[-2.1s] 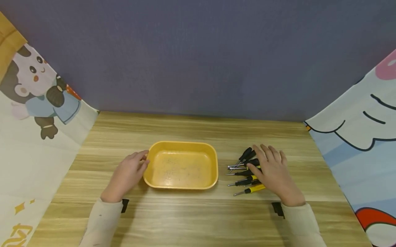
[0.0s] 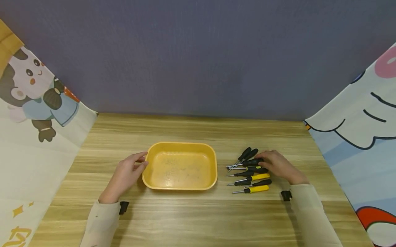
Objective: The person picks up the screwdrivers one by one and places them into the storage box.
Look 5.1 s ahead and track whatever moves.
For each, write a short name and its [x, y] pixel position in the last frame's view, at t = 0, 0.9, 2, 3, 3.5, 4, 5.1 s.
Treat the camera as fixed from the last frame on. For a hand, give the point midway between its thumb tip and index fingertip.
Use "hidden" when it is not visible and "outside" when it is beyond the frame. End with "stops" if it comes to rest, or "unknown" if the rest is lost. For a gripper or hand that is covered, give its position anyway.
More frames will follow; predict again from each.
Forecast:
large black-handled screwdriver: [247, 163] [247, 161] [204, 150] [181, 159] [182, 164] [178, 179] [178, 179]
right hand: [260, 162] [262, 161] [220, 150] [194, 158] [197, 167] [195, 162] [246, 159]

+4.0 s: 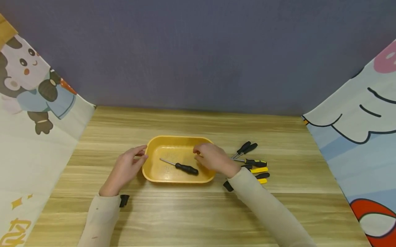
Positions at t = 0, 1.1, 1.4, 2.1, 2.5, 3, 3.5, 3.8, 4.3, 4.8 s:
black screwdriver with yellow accents: [249, 162] [249, 162] [249, 162] [248, 161] [248, 161] [241, 153] [215, 145] [196, 143] [175, 147] [174, 148]
right hand: [195, 156] [246, 153] [255, 156] [255, 163] [255, 163] [247, 155] [222, 146] [203, 144] [182, 147] [181, 150]

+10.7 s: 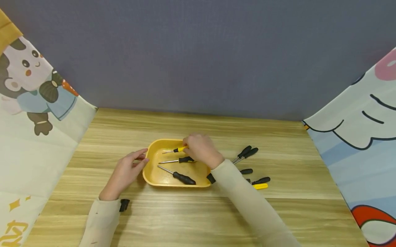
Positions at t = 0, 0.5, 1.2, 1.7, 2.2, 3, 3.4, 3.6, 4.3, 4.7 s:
yellow-handled screwdriver: [259, 187] [259, 187] [259, 187] [259, 187] [259, 187] [259, 187] [255, 188] [254, 187] [254, 188] [250, 180]
right hand: [184, 149] [185, 154] [183, 150] [198, 150] [230, 161] [260, 184] [258, 190] [258, 191] [257, 190] [254, 180]

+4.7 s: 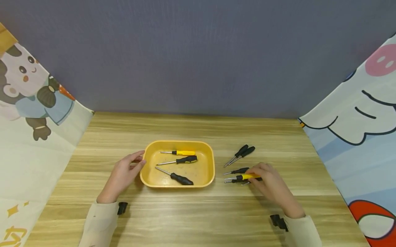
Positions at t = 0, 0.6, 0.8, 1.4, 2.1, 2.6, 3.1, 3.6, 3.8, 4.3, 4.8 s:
yellow-handled screwdriver: [244, 177] [211, 154] [200, 152] [174, 148] [173, 157] stops
right hand: [251, 178] [219, 156] [208, 152] [181, 148] [181, 157] [182, 155] [190, 152] [217, 156] [227, 159] [240, 171] [239, 172]

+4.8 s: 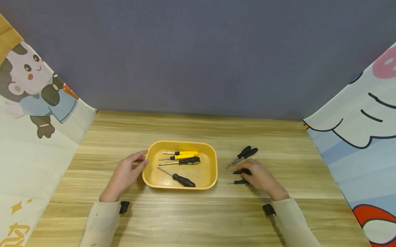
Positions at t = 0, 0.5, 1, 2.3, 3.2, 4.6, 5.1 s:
small black screwdriver: [239, 172] [240, 172] [240, 167] [181, 147] [176, 156] [181, 159] [181, 159]
right hand: [242, 174] [242, 174] [242, 168] [185, 148] [181, 157] [211, 153] [239, 166]

